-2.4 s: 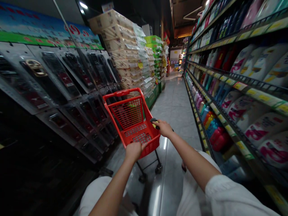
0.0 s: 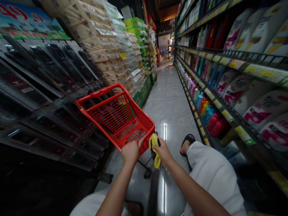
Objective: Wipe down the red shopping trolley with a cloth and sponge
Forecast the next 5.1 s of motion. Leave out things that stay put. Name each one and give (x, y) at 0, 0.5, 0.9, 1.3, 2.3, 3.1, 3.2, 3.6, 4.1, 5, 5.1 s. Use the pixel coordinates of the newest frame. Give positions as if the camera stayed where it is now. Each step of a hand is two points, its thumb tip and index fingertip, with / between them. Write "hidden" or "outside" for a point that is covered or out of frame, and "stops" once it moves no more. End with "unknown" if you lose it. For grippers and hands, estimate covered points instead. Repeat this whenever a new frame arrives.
red shopping trolley: (122, 122) (123, 122) (123, 123) (119, 125) (120, 124) (115, 128) (114, 129) (112, 130) (111, 130) (109, 131) (109, 132)
yellow and dark grey cleaning cloth: (155, 149) (152, 134) (153, 129) (155, 124) (165, 136) (160, 133) (160, 139) (159, 140) (158, 143) (155, 123) (155, 130)
left hand: (141, 139)/(136, 147) (145, 135)/(142, 143) (134, 137)/(134, 140) (132, 135)/(131, 143) (139, 135)/(137, 144) (144, 134)/(143, 142) (143, 134)/(143, 141) (145, 131)/(145, 137) (145, 129)/(145, 135) stops
right hand: (153, 145)/(155, 132) (157, 142)/(151, 127) (159, 137)/(151, 127) (159, 133)/(153, 122) (163, 136)/(165, 126) (158, 132)/(159, 122) (158, 134)/(157, 125) (156, 134)/(155, 125) (157, 140)/(157, 127) (159, 132)/(151, 122) (160, 137)/(151, 126)

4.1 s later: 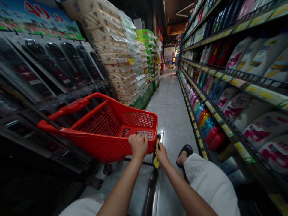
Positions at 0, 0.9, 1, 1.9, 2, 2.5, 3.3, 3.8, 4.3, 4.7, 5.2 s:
red shopping trolley: (112, 131) (110, 132) (110, 133) (112, 130) (112, 130) (112, 131) (110, 132) (109, 132) (107, 134) (105, 137) (101, 139)
yellow and dark grey cleaning cloth: (158, 150) (156, 129) (155, 136) (161, 130) (161, 129) (161, 131) (159, 151) (158, 148) (158, 144) (158, 141) (161, 126)
left hand: (146, 134)/(145, 140) (144, 136)/(144, 141) (145, 135)/(145, 140) (131, 141)/(127, 143) (132, 140)/(127, 143) (134, 140)/(129, 143) (136, 137)/(132, 140) (141, 134)/(136, 138) (143, 133)/(138, 136) (143, 133)/(139, 136) (141, 134)/(138, 137)
right hand: (156, 146)/(157, 134) (159, 139)/(153, 127) (160, 144)/(152, 132) (161, 132)/(158, 122) (161, 131)/(157, 122) (160, 133)/(159, 122) (158, 143)/(157, 134) unknown

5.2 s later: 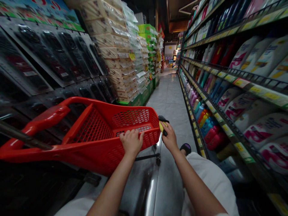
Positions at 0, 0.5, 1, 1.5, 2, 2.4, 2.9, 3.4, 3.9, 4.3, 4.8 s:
red shopping trolley: (101, 136) (101, 137) (100, 138) (98, 137) (99, 137) (99, 136) (101, 135) (101, 134) (100, 138) (97, 143) (95, 143)
yellow and dark grey cleaning cloth: (162, 125) (150, 131) (150, 131) (147, 132) (164, 133) (158, 139) (164, 133) (160, 133) (162, 127) (146, 129) (139, 131)
left hand: (143, 132)/(139, 136) (140, 132)/(139, 135) (137, 135)/(138, 135) (137, 135)/(138, 135) (135, 136)/(137, 136) (136, 137)/(137, 136) (136, 135)/(138, 135) (139, 132)/(141, 132) (130, 136)/(128, 138) (129, 139)/(123, 144) (130, 137)/(126, 143)
right hand: (165, 136)/(162, 124) (156, 141)/(148, 128) (155, 139)/(146, 128) (151, 142)/(143, 129) (164, 131)/(161, 124) (159, 141)/(159, 129) (162, 129)/(158, 123) (157, 134)/(158, 123) (158, 133)/(158, 123) (152, 137)/(142, 125) (144, 142)/(135, 128)

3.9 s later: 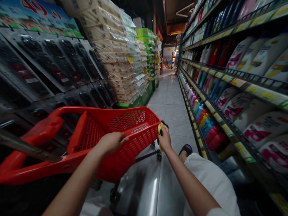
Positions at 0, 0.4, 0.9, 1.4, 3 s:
red shopping trolley: (99, 142) (96, 147) (94, 147) (97, 147) hidden
yellow and dark grey cleaning cloth: (161, 128) (145, 131) (138, 133) hidden (148, 136)
left hand: (129, 139)/(128, 141) (128, 142)/(122, 146) (129, 140)/(125, 146) (131, 139)/(128, 146) unknown
right hand: (158, 135)/(157, 125) (151, 139)/(141, 128) (143, 144)/(134, 131) unknown

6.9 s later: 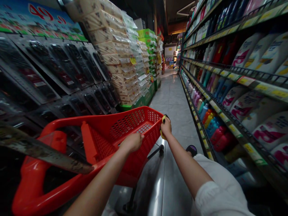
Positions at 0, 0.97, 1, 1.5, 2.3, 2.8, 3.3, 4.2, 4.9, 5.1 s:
red shopping trolley: (109, 146) (109, 146) (108, 146) (109, 145) (91, 161) (65, 177) (84, 155) (110, 140) (111, 142) (115, 139)
yellow and dark grey cleaning cloth: (164, 125) (160, 134) (159, 139) (156, 136) (139, 132) (125, 143) (124, 141) (157, 126) (156, 133) (154, 130)
left hand: (143, 136)/(140, 140) (146, 132)/(140, 141) (145, 132)/(140, 141) (143, 134)/(140, 139) (48, 169)/(59, 155) outside/(42, 166) (39, 116)/(76, 143) (58, 110)/(87, 133) (57, 114)/(87, 136) (69, 110)/(92, 133)
right hand: (164, 123)/(163, 116) (157, 138)/(160, 129) (156, 139)/(158, 131) (153, 141)/(155, 131) (142, 143)/(135, 131) (128, 155)/(120, 141) (128, 155)/(119, 139) (155, 133)/(153, 123) (154, 135)/(157, 125) (150, 137)/(150, 128)

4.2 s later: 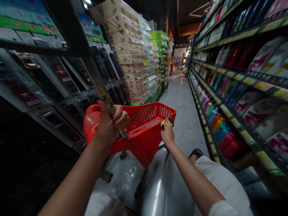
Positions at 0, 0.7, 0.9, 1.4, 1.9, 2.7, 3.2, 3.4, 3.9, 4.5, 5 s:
red shopping trolley: (133, 129) (134, 130) (137, 129) (139, 128) (136, 130) (137, 126) (135, 126) (133, 126) (128, 129) (124, 129) (124, 130)
yellow and dark grey cleaning cloth: (166, 124) (165, 131) (163, 128) (147, 142) (154, 139) (165, 125) (152, 151) (153, 134) (143, 149) (140, 131) (140, 142)
left hand: (99, 99)/(114, 122) (99, 102)/(114, 124) (106, 100)/(117, 122) (111, 98)/(122, 119) (112, 98)/(123, 119) (113, 96)/(123, 118) (113, 95)/(123, 117) (111, 95)/(122, 118) (105, 95)/(123, 118) (107, 98)/(124, 117) (105, 99)/(123, 118)
right hand: (163, 131)/(162, 121) (163, 133)/(166, 123) (159, 134)/(159, 125) (145, 148)/(141, 136) (158, 145)/(151, 141) (164, 126)/(166, 118) (150, 150)/(151, 137) (152, 140)/(154, 128) (142, 157)/(143, 141) (138, 150)/(133, 130) (135, 161)/(133, 143)

